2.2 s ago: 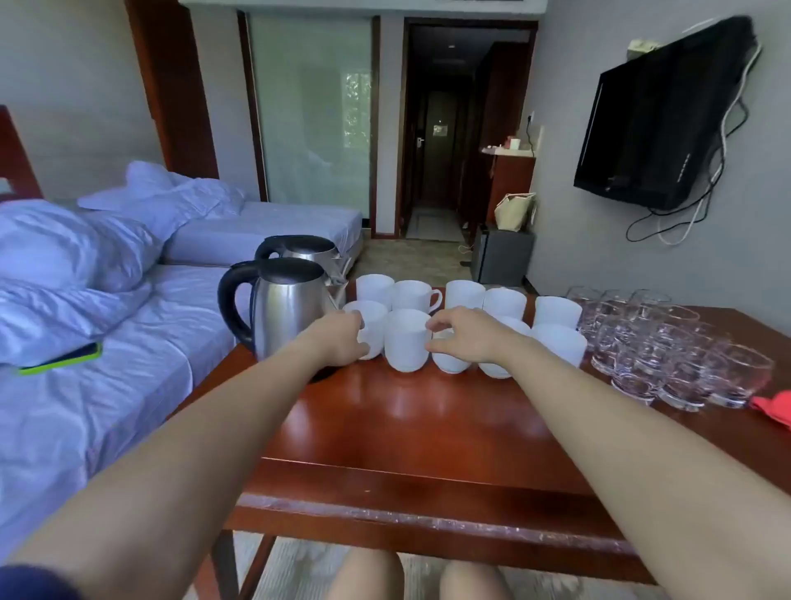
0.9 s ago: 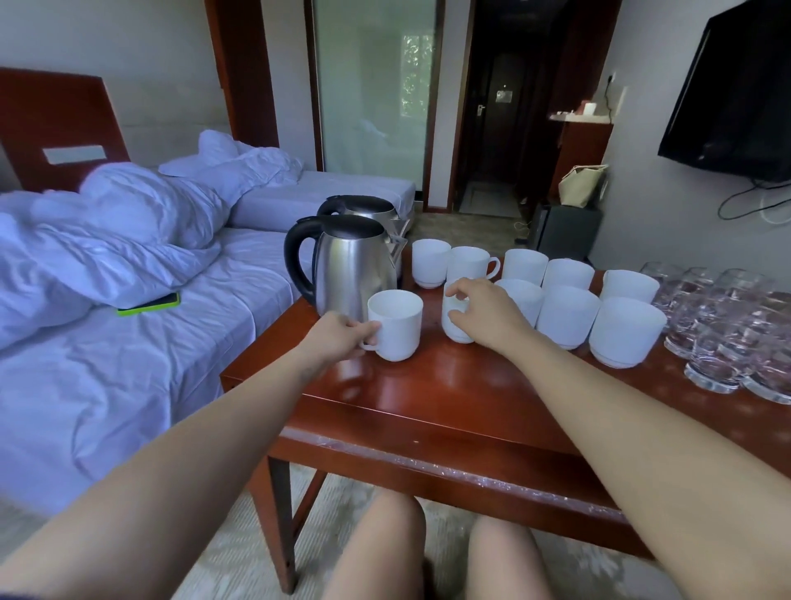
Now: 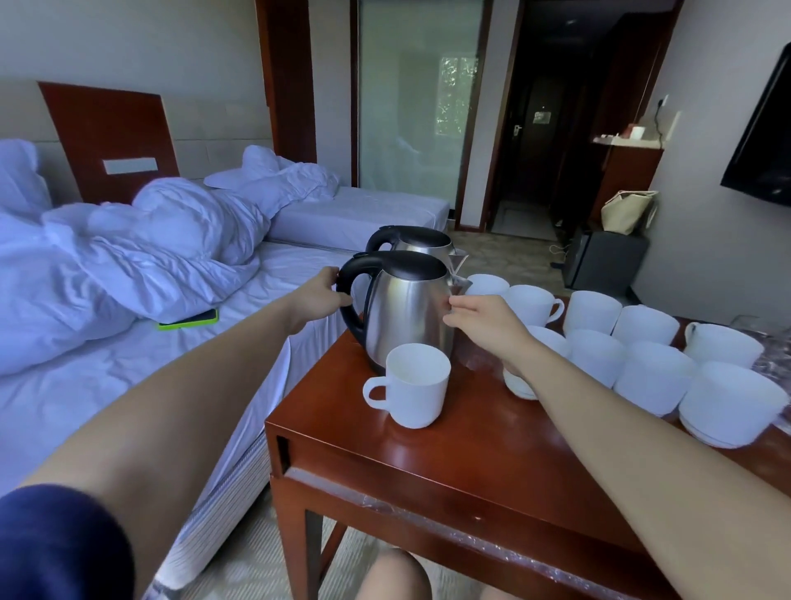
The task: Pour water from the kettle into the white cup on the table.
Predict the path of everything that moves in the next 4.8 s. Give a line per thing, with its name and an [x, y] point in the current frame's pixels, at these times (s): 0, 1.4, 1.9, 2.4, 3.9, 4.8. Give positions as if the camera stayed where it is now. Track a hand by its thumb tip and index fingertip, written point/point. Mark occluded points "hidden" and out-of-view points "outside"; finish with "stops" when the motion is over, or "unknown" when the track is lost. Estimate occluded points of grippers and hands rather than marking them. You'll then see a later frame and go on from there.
steel kettle with black handle: [408, 309] [362, 312] [361, 302] [322, 242] [623, 432] [629, 424]
left hand: [349, 298]/[339, 273] [295, 328]/[293, 318] [318, 322]/[330, 320] [281, 214]/[310, 234] [603, 453]/[573, 390] [605, 453]/[557, 378]
right hand: [445, 317]/[448, 296] [306, 296]/[313, 309] [310, 305]/[318, 308] [333, 246]/[344, 237] [741, 386]/[761, 429] [768, 384]/[738, 408]

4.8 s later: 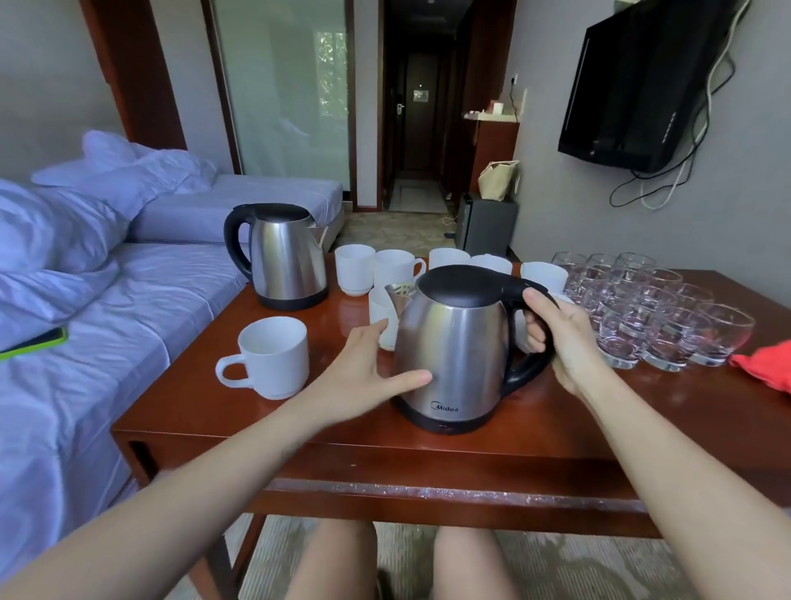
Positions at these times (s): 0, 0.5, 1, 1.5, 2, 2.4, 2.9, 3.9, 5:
white ceramic cup: [274, 358] [274, 358] [321, 347] [349, 340] [367, 353] [365, 352] [362, 354] [369, 349] [374, 351]
steel kettle with black handle: [454, 349] [452, 347] [451, 349] [464, 351] [480, 345] [472, 340] [473, 339] [473, 338] [480, 348]
left hand: [431, 375]/[401, 324] [219, 339]/[239, 376] [267, 330]/[294, 352] [310, 312]/[321, 321] [332, 323]/[328, 344] [330, 322]/[330, 343] [325, 324]/[329, 344] [332, 320]/[336, 340] [336, 324]/[340, 342]
right hand: [527, 291]/[526, 318] [531, 282]/[533, 319] [530, 281]/[528, 315] [530, 270]/[545, 307] [514, 246]/[533, 286] [507, 239]/[527, 277] [507, 241]/[524, 277] [502, 240]/[521, 281] [515, 244]/[535, 274]

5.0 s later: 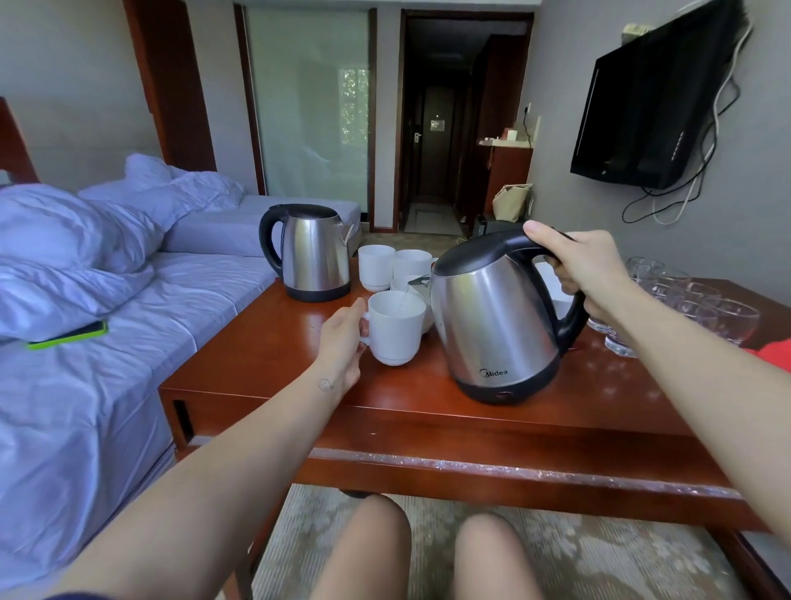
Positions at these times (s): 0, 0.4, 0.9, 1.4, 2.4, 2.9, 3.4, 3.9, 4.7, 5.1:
white ceramic cup: [395, 328] [392, 326] [395, 324] [394, 326] [390, 326] [386, 322] [360, 314] [356, 305] [349, 304] [349, 304]
steel kettle with black handle: [493, 320] [494, 321] [489, 320] [489, 319] [490, 319] [509, 327] [511, 327] [505, 324] [512, 325] [514, 326]
left hand: [362, 303]/[365, 317] [356, 302]/[363, 319] [359, 300]/[365, 316] [357, 301]/[365, 317] [353, 306]/[363, 318] [350, 301]/[361, 312] [327, 301]/[336, 311] [334, 292]/[335, 306] [435, 307]/[390, 291] [436, 306]/[396, 293]
right hand: [524, 224]/[543, 253] [525, 225]/[543, 254] [517, 223]/[539, 259] [515, 221]/[534, 255] [516, 224]/[541, 256] [565, 237]/[581, 275] [572, 241]/[584, 280] [567, 244]/[578, 286] [587, 253]/[587, 295] [584, 253]/[588, 297]

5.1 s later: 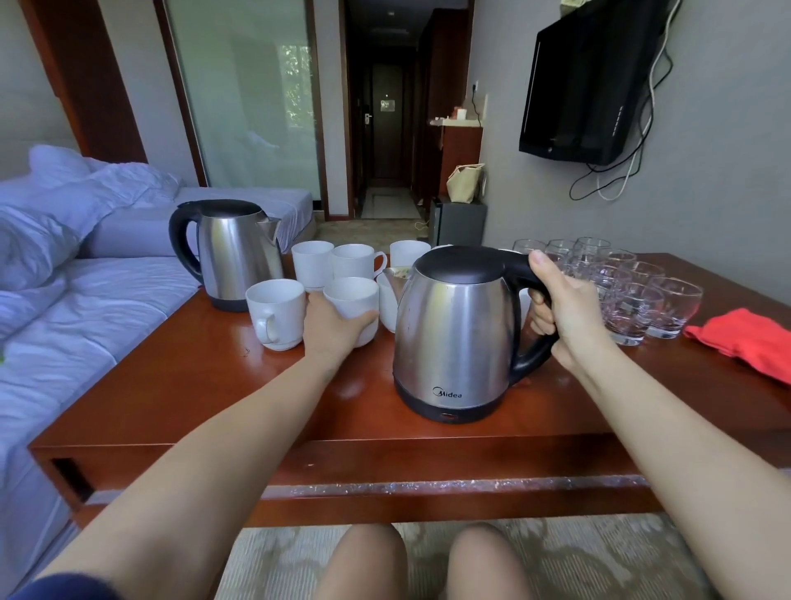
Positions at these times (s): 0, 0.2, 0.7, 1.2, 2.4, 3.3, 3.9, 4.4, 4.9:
steel kettle with black handle: [456, 333] [464, 346] [534, 517] outside outside outside outside outside outside
white ceramic cup: [353, 309] [359, 316] [348, 497] [352, 587] outside outside outside outside outside
left hand: [376, 309]/[332, 297] [381, 315]/[336, 294] [372, 483]/[335, 414] outside/[334, 495] outside/[344, 538] outside/[341, 533] outside/[349, 535] outside/[355, 536] outside/[378, 538]
right hand: [527, 246]/[534, 296] [542, 258]/[551, 305] [683, 377]/[687, 443] [657, 505]/[636, 517] [574, 560]/[572, 511] [570, 524]/[580, 494] [572, 512]/[575, 495] [559, 488]/[572, 495] [593, 501]/[601, 529]

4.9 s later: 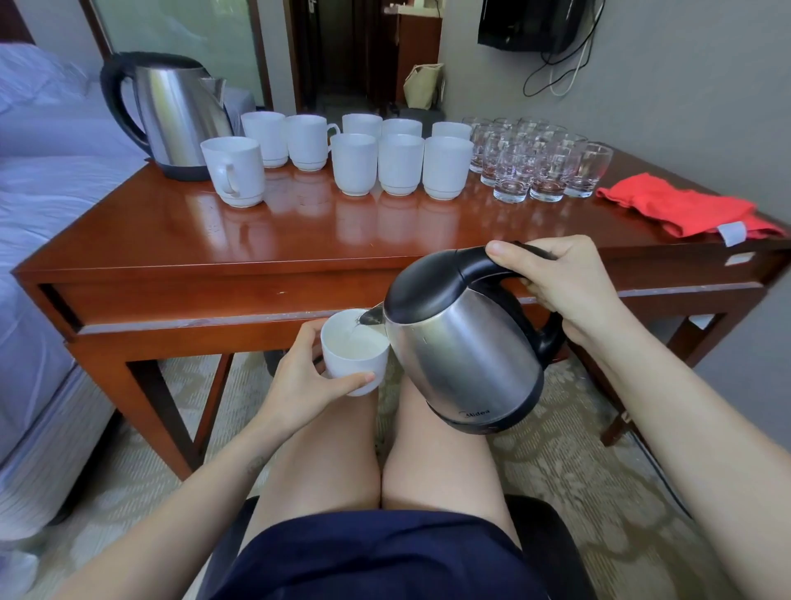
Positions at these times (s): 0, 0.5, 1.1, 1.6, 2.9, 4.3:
steel kettle with black handle: [462, 343] [464, 333] [467, 332] [458, 261] [433, 166] [451, 169]
white ceramic cup: [355, 351] [356, 328] [357, 321] [341, 247] [297, 163] [289, 162]
left hand: [372, 377]/[343, 326] [373, 351]/[340, 301] [373, 340]/[339, 291] [356, 259]/[322, 216] [316, 172]/[275, 147] [375, 177]/[337, 154]
right hand: [492, 245]/[496, 266] [494, 226]/[501, 254] [509, 217]/[526, 257] [546, 123]/[558, 186] [504, 81]/[507, 116] [526, 90]/[524, 135]

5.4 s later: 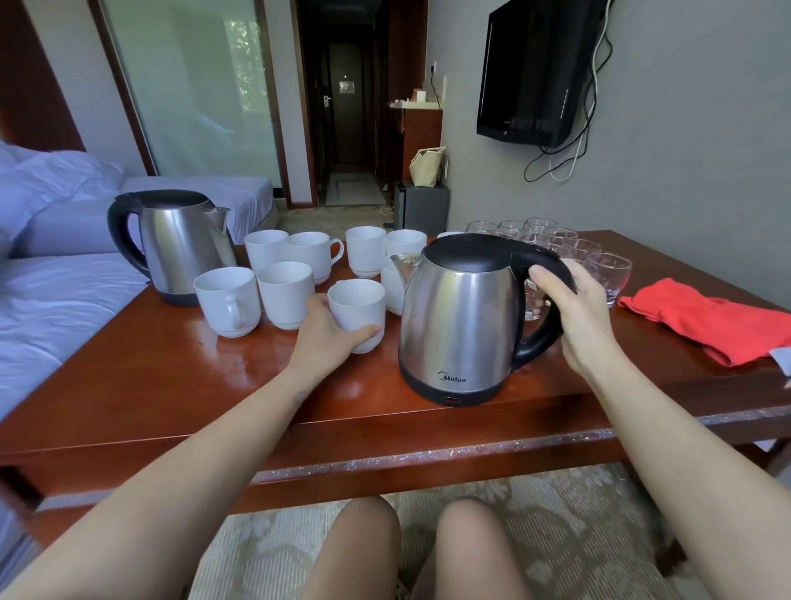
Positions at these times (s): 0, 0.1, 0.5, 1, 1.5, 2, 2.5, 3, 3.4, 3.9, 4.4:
steel kettle with black handle: [460, 319] [461, 320] [461, 319] [465, 328] [490, 339] [490, 352] [486, 352] [484, 350] [485, 349] [487, 341] [489, 342]
white ceramic cup: [357, 314] [355, 318] [358, 305] [357, 311] [353, 340] [352, 369] [349, 377] [350, 372] [351, 367] stops
left hand: [377, 326]/[336, 300] [374, 329]/[337, 296] [380, 316]/[341, 285] [382, 322]/[340, 287] [368, 358]/[340, 307] [366, 400]/[340, 330] [362, 402]/[334, 334] [365, 407]/[335, 333] stops
right hand: [529, 269]/[534, 269] [532, 275]/[534, 270] [531, 290]/[531, 273] [537, 297]/[537, 286] [564, 278]/[556, 267] [560, 280]/[564, 277] [551, 272]/[568, 270] [544, 271]/[552, 269] [545, 268]/[561, 266] [543, 259]/[547, 254] [544, 261]/[553, 259]

